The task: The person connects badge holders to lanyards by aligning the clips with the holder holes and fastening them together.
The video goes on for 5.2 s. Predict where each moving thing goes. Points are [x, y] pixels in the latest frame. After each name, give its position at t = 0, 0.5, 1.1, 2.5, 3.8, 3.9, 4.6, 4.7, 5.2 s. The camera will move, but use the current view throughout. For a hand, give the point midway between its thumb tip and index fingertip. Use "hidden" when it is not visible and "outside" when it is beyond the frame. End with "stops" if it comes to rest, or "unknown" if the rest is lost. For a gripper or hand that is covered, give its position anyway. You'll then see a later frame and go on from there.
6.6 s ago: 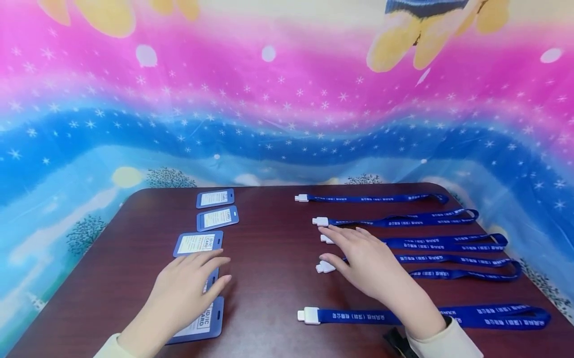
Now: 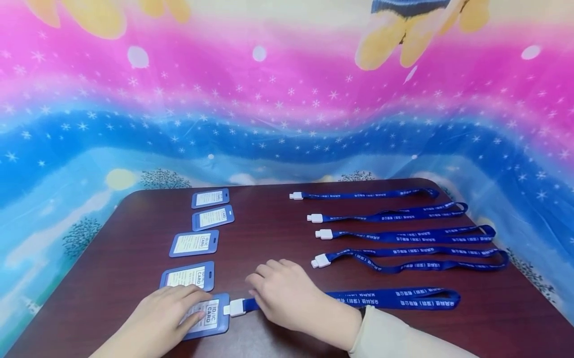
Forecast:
blue lanyard with white clip: [413, 265] [413, 265] [413, 265] [413, 264] [392, 260] [387, 260] [363, 259] [360, 259] [347, 259]
left hand: [212, 312] [211, 311] [211, 311] [206, 291] [197, 282] stops
right hand: [251, 290] [276, 276] [310, 256] [322, 261] [296, 261] [292, 261] [269, 257] [267, 257] [253, 255]

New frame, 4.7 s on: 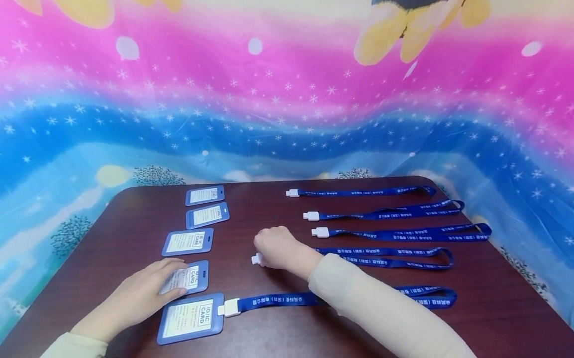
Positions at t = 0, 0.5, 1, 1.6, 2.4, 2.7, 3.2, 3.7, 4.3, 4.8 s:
blue lanyard with white clip: [357, 259] [345, 258] [331, 257] [322, 258] [319, 258] stops
blue badge holder with ID card: [184, 278] [184, 278] [185, 278] [192, 274] stops
left hand: [191, 284] [191, 285] [194, 284] [199, 280] [202, 276] [203, 275] [203, 274] [205, 275] [204, 262] [204, 259]
right hand: [263, 256] [249, 254] [237, 258] [228, 264] [224, 266] [224, 267] [222, 267] [223, 268] [229, 246] [260, 233]

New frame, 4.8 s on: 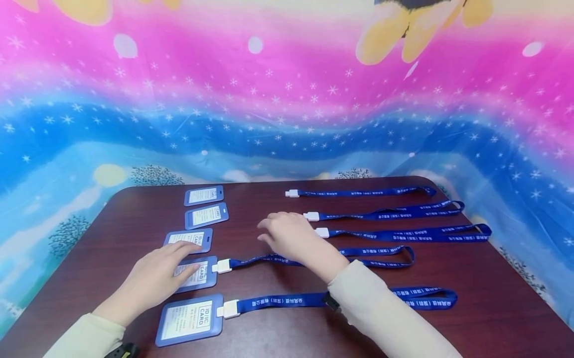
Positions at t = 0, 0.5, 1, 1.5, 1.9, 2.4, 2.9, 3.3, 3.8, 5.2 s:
blue lanyard with white clip: [404, 236] [404, 236] [404, 236] [404, 236] [404, 237] [403, 237] [401, 236] [399, 235] [398, 235] [347, 233]
blue badge holder with ID card: [188, 239] [188, 239] [188, 239] [188, 239] [188, 239] [188, 239] [190, 242] [196, 241] [205, 242] [206, 243]
left hand: [203, 260] [204, 261] [203, 262] [200, 262] [199, 261] [195, 246] [195, 242] [203, 241] [214, 243] [214, 243]
right hand: [260, 234] [293, 223] [314, 224] [321, 229] [320, 232] [320, 232] [317, 231] [316, 231] [315, 231] [262, 233]

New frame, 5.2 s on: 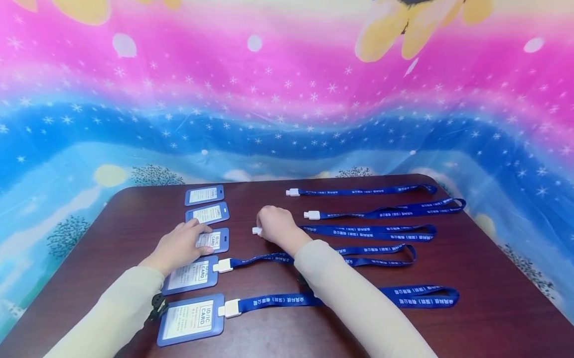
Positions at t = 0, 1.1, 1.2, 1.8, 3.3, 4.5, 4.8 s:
blue lanyard with white clip: [348, 232] [323, 226] [322, 225] [319, 227] [319, 218] stops
left hand: [214, 243] [214, 241] [215, 240] [215, 241] [216, 238] [215, 224] [211, 222]
right hand: [263, 232] [237, 234] [236, 234] [232, 233] [267, 217] [312, 214] [312, 215]

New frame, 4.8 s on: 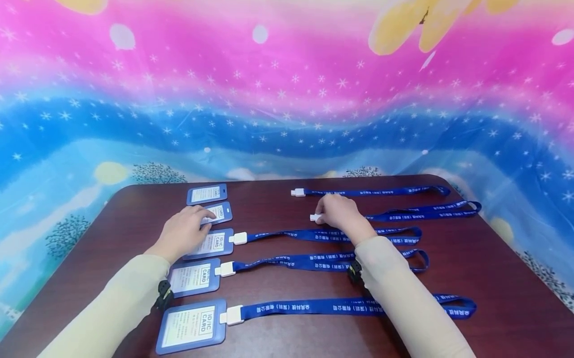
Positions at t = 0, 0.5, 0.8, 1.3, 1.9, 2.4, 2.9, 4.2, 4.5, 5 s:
blue lanyard with white clip: [398, 215] [398, 216] [398, 215] [398, 215] [394, 214] [383, 213] [367, 210] [328, 207] stops
right hand: [318, 217] [319, 219] [318, 218] [319, 218] [315, 218] [304, 215] [287, 213] [248, 207] stops

